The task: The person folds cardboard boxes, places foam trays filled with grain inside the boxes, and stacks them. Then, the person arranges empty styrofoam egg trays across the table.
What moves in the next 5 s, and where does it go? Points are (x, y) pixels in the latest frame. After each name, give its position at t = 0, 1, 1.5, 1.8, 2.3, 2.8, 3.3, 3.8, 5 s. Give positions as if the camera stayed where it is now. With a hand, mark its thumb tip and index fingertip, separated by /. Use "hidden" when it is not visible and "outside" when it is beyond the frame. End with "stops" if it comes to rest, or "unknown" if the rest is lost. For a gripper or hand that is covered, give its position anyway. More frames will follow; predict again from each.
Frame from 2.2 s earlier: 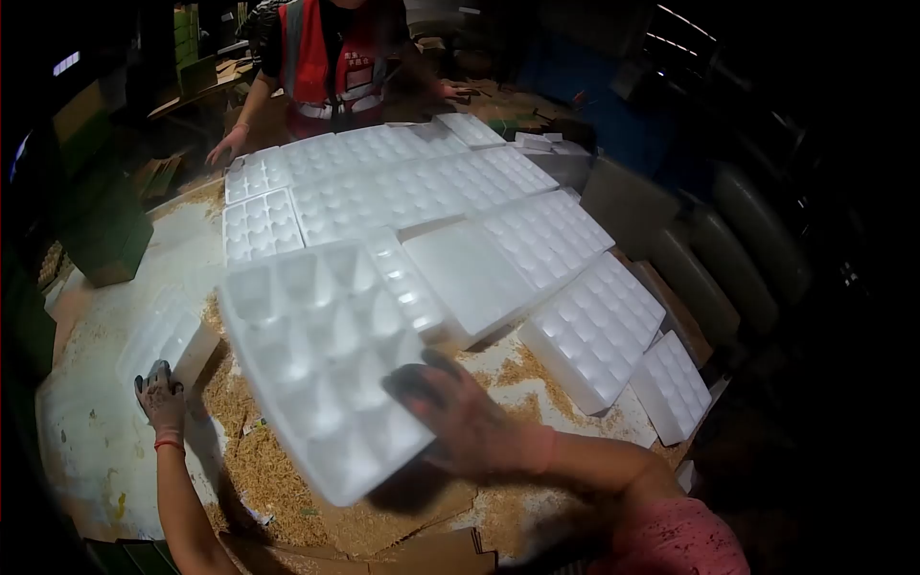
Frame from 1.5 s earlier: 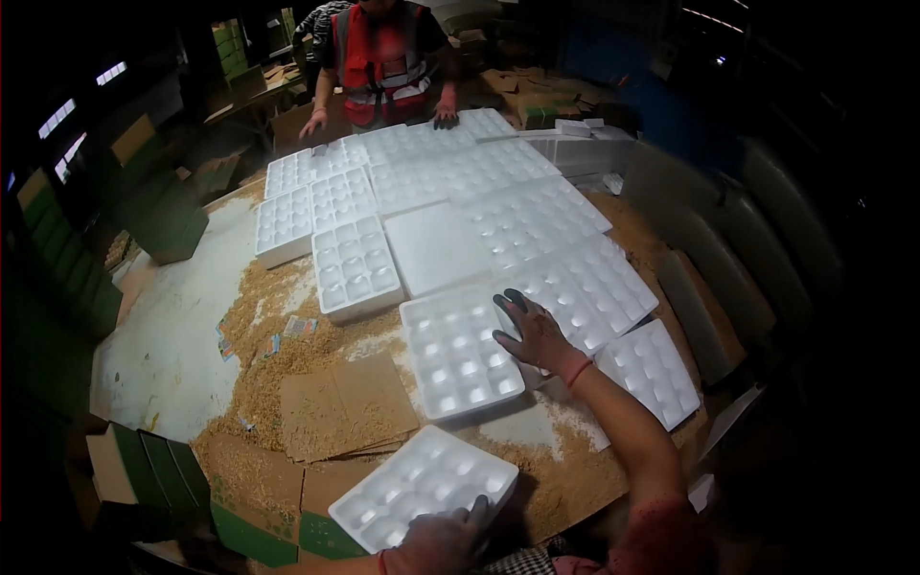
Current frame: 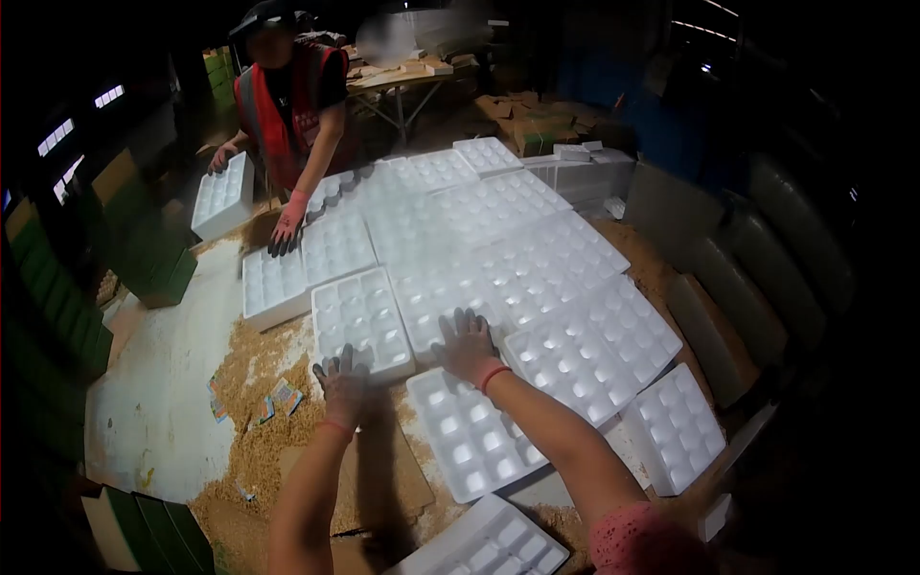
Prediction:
white foam egg tray: (486, 546) (581, 532) (599, 523) (585, 529) (585, 529) (585, 529) (585, 529) (602, 527) (621, 499)
white foam egg tray: hidden (264, 422) (264, 422) (264, 422) (264, 422) (264, 422) (211, 391) (162, 419) (521, 535)
white foam egg tray: hidden (419, 431) (419, 431) (401, 450) (457, 439) (340, 468) (366, 452) (383, 439) (383, 439)
left hand: (364, 383)/(361, 367) outside/(496, 552) (336, 499)/(337, 492) (368, 496)/(360, 483) (403, 524)/(395, 496) (322, 522)/(318, 498) (213, 420)/(191, 389) (155, 465)/(144, 428) (584, 568)/(555, 556)
right hand: (436, 346)/(446, 316) (653, 521)/(665, 484) outside/(587, 543) (428, 518)/(412, 491) (530, 546)/(527, 514) (396, 538)/(385, 524) (403, 519)/(391, 507) (535, 561)/(566, 513) (657, 467)/(680, 435)

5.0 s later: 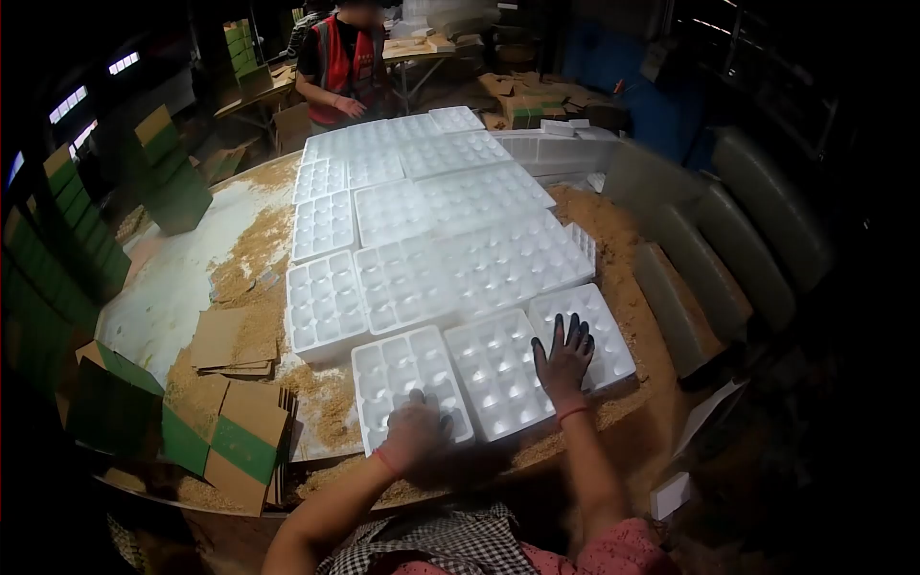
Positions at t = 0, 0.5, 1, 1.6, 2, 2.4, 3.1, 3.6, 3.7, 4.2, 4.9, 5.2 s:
white foam egg tray: (500, 372) (502, 364) (506, 356) (501, 351) (501, 351) (501, 351) (501, 351) (501, 351) (501, 351) (498, 359) (515, 351) (515, 351)
off-white foam egg tray: (670, 496) (670, 496) (670, 496) (670, 496) (670, 496) (671, 494) (672, 471) (642, 391) (558, 434) (311, 418) (340, 398) (338, 395)
left hand: (452, 423)/(429, 406) (456, 407)/(440, 385) (477, 496)/(484, 461) (526, 513)/(551, 487) (656, 443)/(669, 413) (657, 407)/(668, 382) (635, 415)/(641, 388) (607, 493)/(586, 451) (533, 533)/(498, 489) (290, 468)/(280, 453) (315, 430)/(281, 404) (366, 434)/(341, 400)
right hand: (532, 345)/(557, 320) (524, 349)/(548, 321) (510, 356)/(533, 328) (567, 521)/(597, 514) (662, 503)/(669, 522) (663, 482)/(672, 498) (669, 490)/(676, 485) (648, 468)/(637, 447) (617, 486)/(594, 465) (510, 379)/(525, 344) (554, 338)/(577, 310) (553, 342)/(574, 316)

